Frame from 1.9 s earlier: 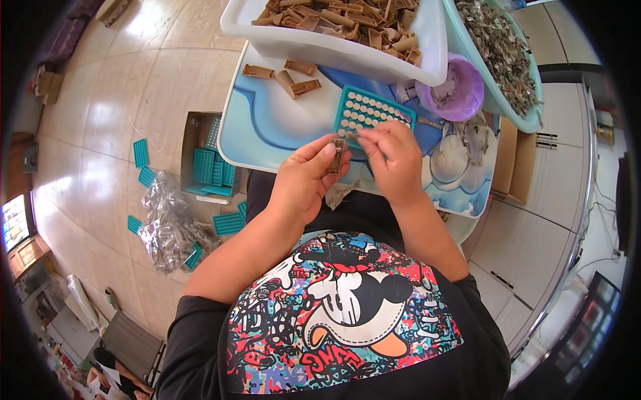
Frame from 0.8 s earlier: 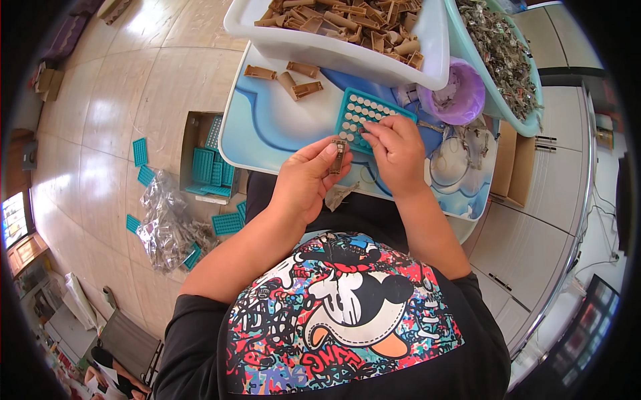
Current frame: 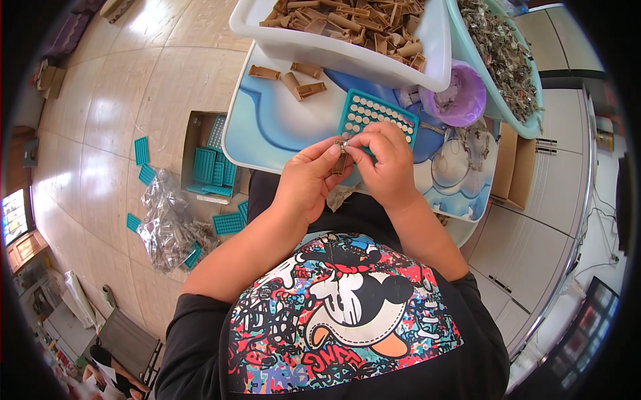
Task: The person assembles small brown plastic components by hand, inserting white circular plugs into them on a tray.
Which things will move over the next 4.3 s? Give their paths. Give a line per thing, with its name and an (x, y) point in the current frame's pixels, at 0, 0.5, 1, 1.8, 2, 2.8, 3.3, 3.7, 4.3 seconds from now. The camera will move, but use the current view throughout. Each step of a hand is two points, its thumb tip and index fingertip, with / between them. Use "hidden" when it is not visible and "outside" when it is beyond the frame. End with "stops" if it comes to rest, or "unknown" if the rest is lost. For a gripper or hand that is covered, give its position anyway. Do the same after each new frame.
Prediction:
brown plastic half shell: (340, 160) (338, 162) (311, 159) (351, 176) (359, 183) (367, 178) (371, 176) (373, 176) (386, 186)
brown plastic half shell: (264, 73) (264, 73) (303, 105) (368, 168) (378, 180) (374, 175) (377, 175) (376, 174) (388, 184)
left hand: (335, 145)/(344, 139) (333, 146)/(341, 142) (305, 141)/(316, 140) (350, 157)/(359, 157) (361, 159)/(372, 157) (382, 186)/(375, 151) (382, 186)/(379, 151) (381, 183)/(376, 154) (384, 197)/(382, 181)
right hand: (353, 148)/(361, 144) (345, 150)/(349, 146) (265, 74)/(264, 72) (362, 188)/(376, 147) (370, 200)/(390, 158) (375, 197)/(387, 164) (377, 197)/(389, 168) (370, 204)/(386, 165) (405, 187)/(400, 168)

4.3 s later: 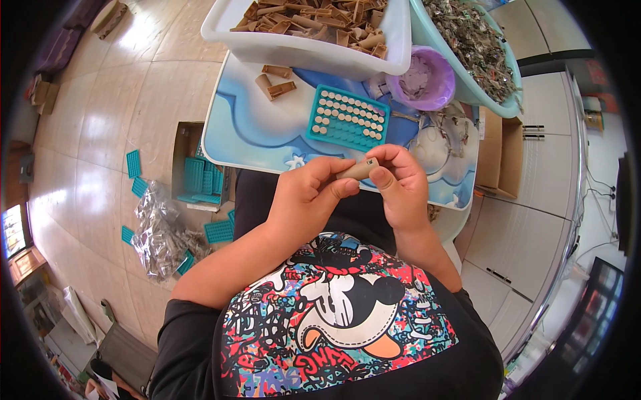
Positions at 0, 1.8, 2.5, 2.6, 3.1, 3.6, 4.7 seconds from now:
brown plastic half shell: (357, 172) (343, 168) (339, 160) (339, 160) (342, 167) (341, 168) (347, 172)
brown plastic half shell: (359, 169) (344, 166) (340, 159) (340, 159) (343, 166) (343, 167) (349, 171)
small clear plastic tab: hidden (421, 84) (391, 119) (373, 142) (361, 153) (357, 160) (358, 161)
left hand: (355, 182)/(353, 168) (339, 149)/(348, 145) (330, 141)/(344, 134) (331, 142)/(345, 135) (335, 148)/(349, 149) (333, 149)/(350, 149) (340, 154)/(356, 153)
right hand: (374, 170)/(369, 153) (430, 87)/(432, 79) (399, 123)/(401, 120) (379, 149)/(381, 143) (372, 160)/(370, 151) (366, 162)/(368, 157) (364, 164)/(368, 161)

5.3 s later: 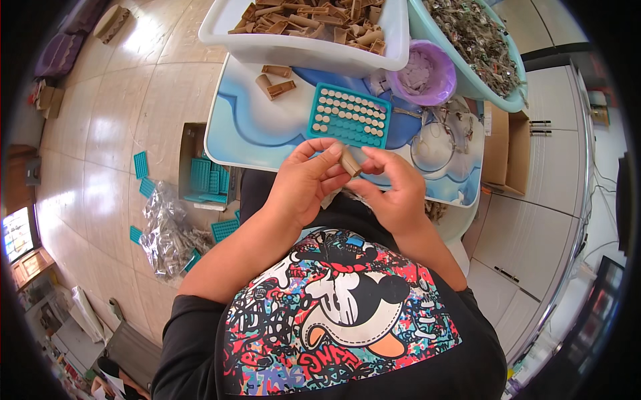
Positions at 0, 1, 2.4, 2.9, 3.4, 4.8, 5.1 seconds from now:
brown plastic half shell: (281, 88) (321, 173) (355, 185) (348, 176) (343, 176) (344, 178) (337, 162)
small wired circuit piece: hidden hidden (367, 182) (362, 189) (354, 194) (334, 200) (332, 188)
left hand: (334, 143)/(336, 144) (310, 157)/(315, 142) (368, 160)/(371, 171) (365, 176)/(365, 188) (344, 157)/(361, 168) (347, 162)/(360, 150) (336, 151)/(344, 140)
right hand: (357, 175)/(367, 153) (485, 206)/(486, 205) (368, 216)/(372, 206) (382, 173)/(384, 166) (386, 167)/(392, 163) (357, 165)/(363, 164) (359, 160)/(374, 154)

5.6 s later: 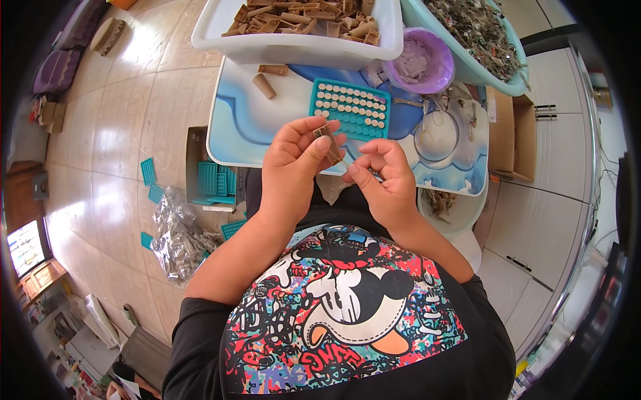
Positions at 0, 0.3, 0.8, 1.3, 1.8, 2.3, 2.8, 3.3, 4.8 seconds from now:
brown plastic half shell: (329, 145) (333, 147) (332, 147) (338, 157) (334, 154) (331, 153) (334, 153) (332, 154) (329, 157)
left hand: (325, 137)/(324, 120) (328, 136)/(329, 122) (328, 140)/(330, 125) (332, 147)/(338, 136) (329, 143)/(335, 137) (325, 142)/(332, 137) (327, 141)/(334, 136) (327, 143)/(332, 137) (326, 147)/(329, 140)
right hand: (352, 170)/(361, 150) (349, 175)/(355, 164) (342, 177)/(339, 165) (374, 129)/(376, 123) (348, 146)/(355, 141) (381, 122)/(384, 117) (377, 128)/(382, 124) (345, 143)/(349, 140) (335, 148)/(340, 143)

